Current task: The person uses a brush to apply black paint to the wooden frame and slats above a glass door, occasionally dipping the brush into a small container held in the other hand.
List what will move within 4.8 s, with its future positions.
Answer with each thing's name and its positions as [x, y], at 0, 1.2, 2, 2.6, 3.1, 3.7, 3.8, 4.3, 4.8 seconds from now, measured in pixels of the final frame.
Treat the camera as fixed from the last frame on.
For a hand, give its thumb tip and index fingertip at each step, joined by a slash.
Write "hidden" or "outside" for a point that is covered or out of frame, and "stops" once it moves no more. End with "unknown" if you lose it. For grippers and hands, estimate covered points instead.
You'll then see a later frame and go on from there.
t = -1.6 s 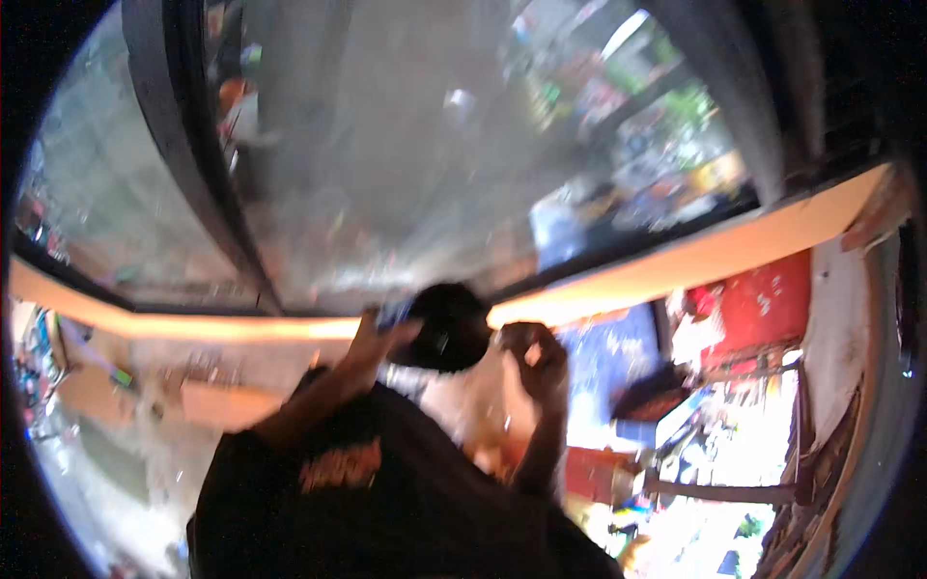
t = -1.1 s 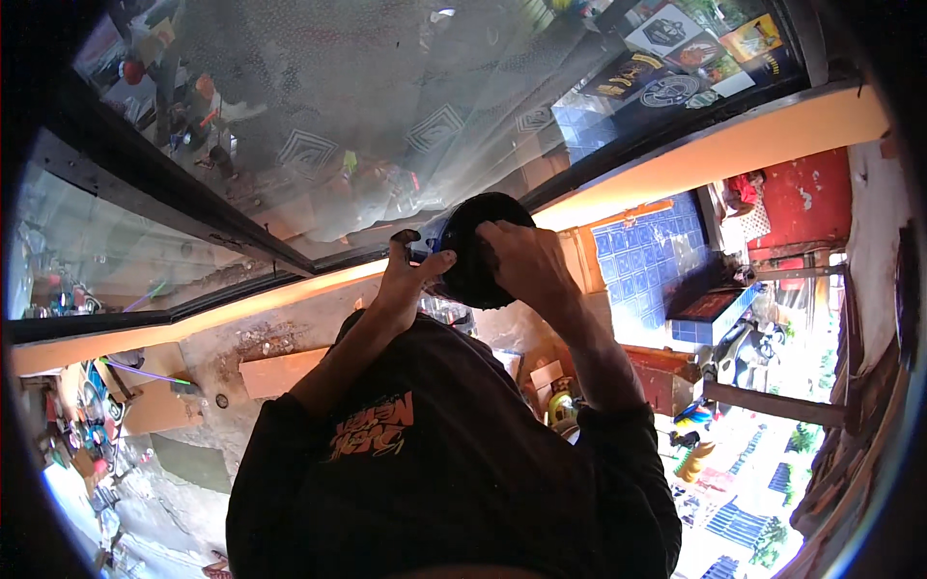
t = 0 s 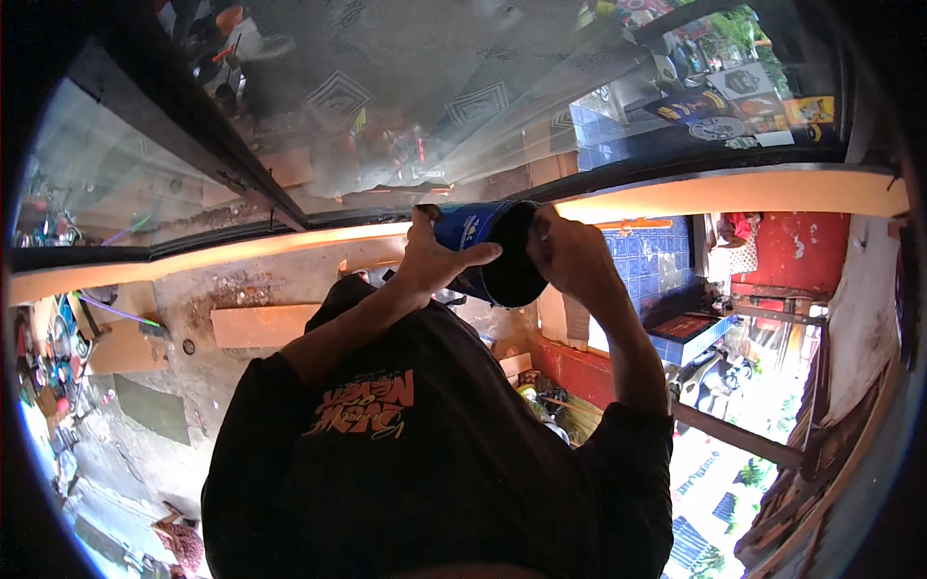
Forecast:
blue paint can: [487, 250] [491, 229] [512, 242] [536, 262] [535, 259] [535, 262] [537, 267] [533, 259] [538, 258]
paintbrush with red handle: [536, 232] [582, 239] [605, 229] [631, 224] [639, 228] [634, 230] [633, 220] [638, 225] [655, 244]
left hand: [492, 244]/[444, 210] [471, 237]/[439, 202] [469, 200]/[466, 207] [516, 227]/[495, 204] [521, 234]/[495, 209] [519, 243]/[495, 211] [518, 248]/[496, 212] [510, 233]/[487, 209] [511, 226]/[495, 208]
right hand: [532, 235]/[539, 222] [609, 229]/[614, 230] [629, 233]/[623, 220] [654, 216]/[645, 213] [664, 213]/[665, 222] [644, 197]/[648, 215] [646, 187]/[649, 204] [651, 217]/[654, 219] [672, 253]/[674, 249]

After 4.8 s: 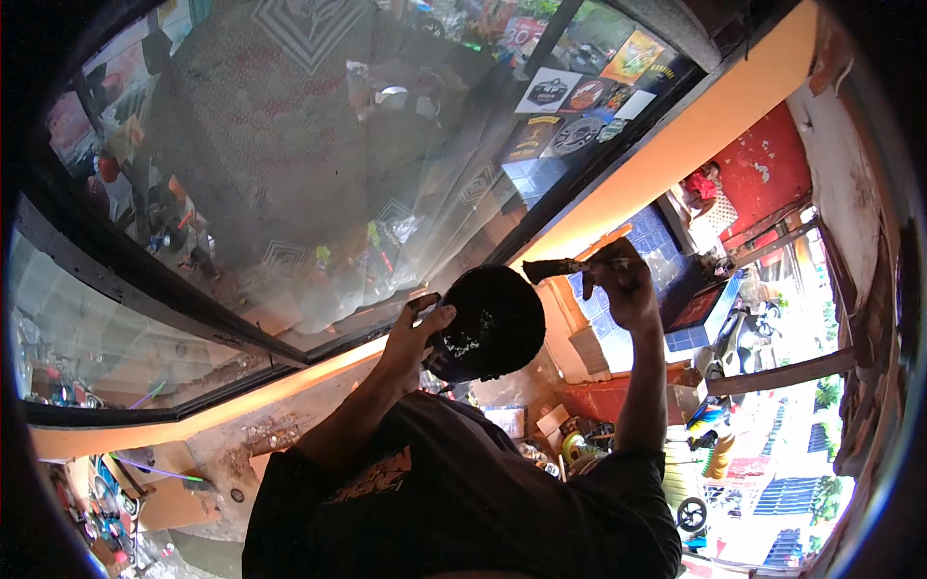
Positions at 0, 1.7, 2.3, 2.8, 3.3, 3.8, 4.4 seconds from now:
blue paint can: [485, 324] [504, 318] [496, 316] [495, 315] [492, 315] [490, 313] [503, 321]
left hand: [448, 309]/[438, 298] [473, 296]/[468, 291] [467, 297]/[457, 292] [463, 300]/[452, 296] [458, 303]/[452, 294] [456, 298]/[448, 290] [468, 305]/[460, 300]

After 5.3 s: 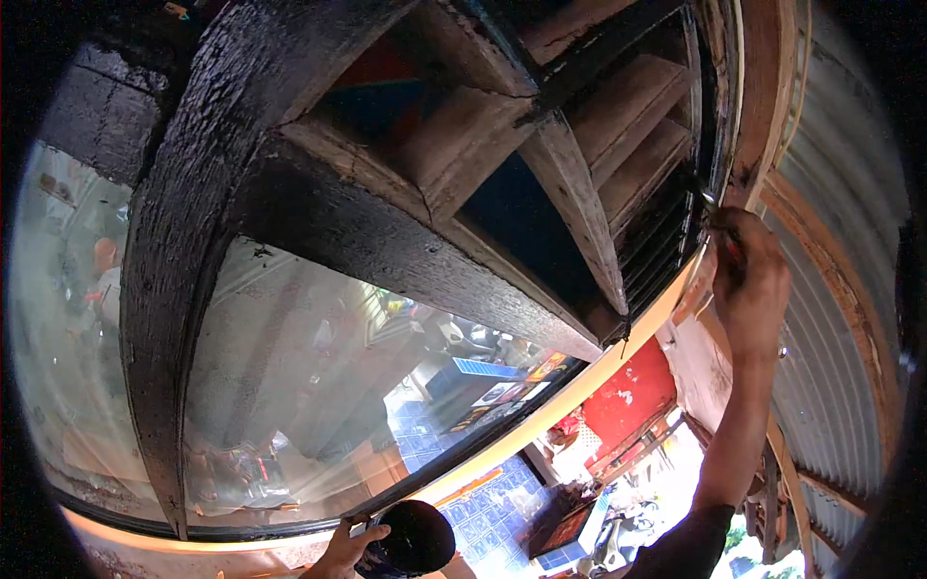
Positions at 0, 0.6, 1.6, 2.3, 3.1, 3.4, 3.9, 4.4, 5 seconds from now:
paintbrush with red handle: [714, 221] [705, 211] [695, 183] [678, 245] [686, 210] [678, 197] [651, 239] [679, 210] [673, 227]
left hand: [383, 525]/[366, 516] [394, 528]/[395, 525] [385, 527]/[382, 532] [389, 530]/[382, 532] [386, 535]/[379, 541] [387, 535]/[381, 542] [390, 531]/[386, 530] [395, 538]/[375, 529] [391, 535]/[372, 527]
right hand: [726, 245]/[716, 215] [705, 225]/[706, 188] [698, 190]/[700, 168] [680, 251]/[679, 226] [698, 226]/[693, 202] [686, 189]/[691, 186] [663, 248]/[666, 217] [696, 221]/[683, 191] [685, 244]/[674, 209]

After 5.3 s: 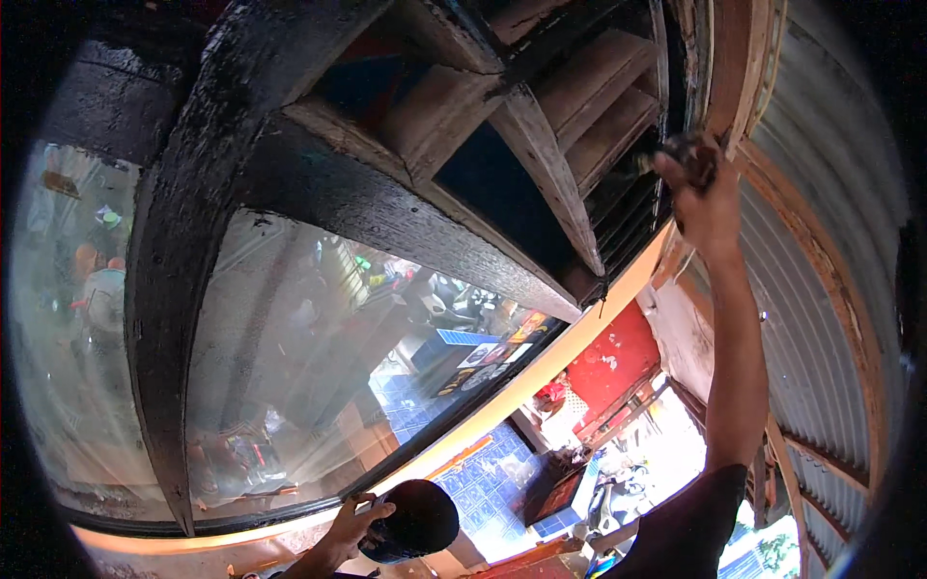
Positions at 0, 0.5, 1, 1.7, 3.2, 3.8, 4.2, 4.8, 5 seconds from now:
paintbrush with red handle: [655, 161] [634, 181] [625, 185] [653, 170] [651, 164] [666, 178] [654, 197] [653, 205] [685, 189]
right hand: [659, 157]/[678, 137] [639, 170]/[647, 158] [633, 176]/[645, 161] [649, 163]/[661, 153] [659, 176]/[657, 160] [666, 193]/[667, 178] [667, 198]/[676, 194] [670, 197]/[677, 188] [677, 191]/[688, 178]

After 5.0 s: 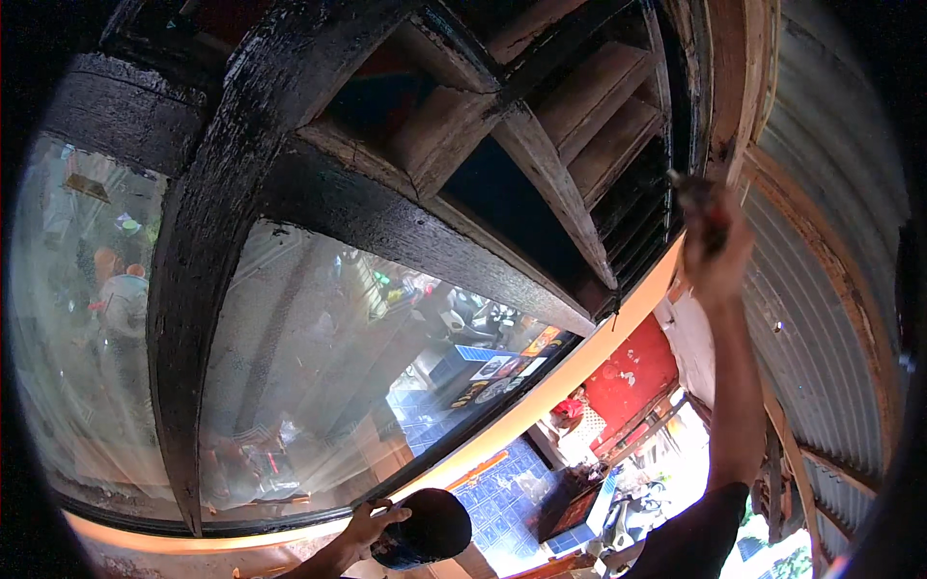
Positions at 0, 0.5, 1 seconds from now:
paintbrush with red handle: [691, 198] [640, 256] [646, 242]
right hand: [683, 200]/[694, 187] [635, 256]/[647, 237] [660, 249]/[656, 247]

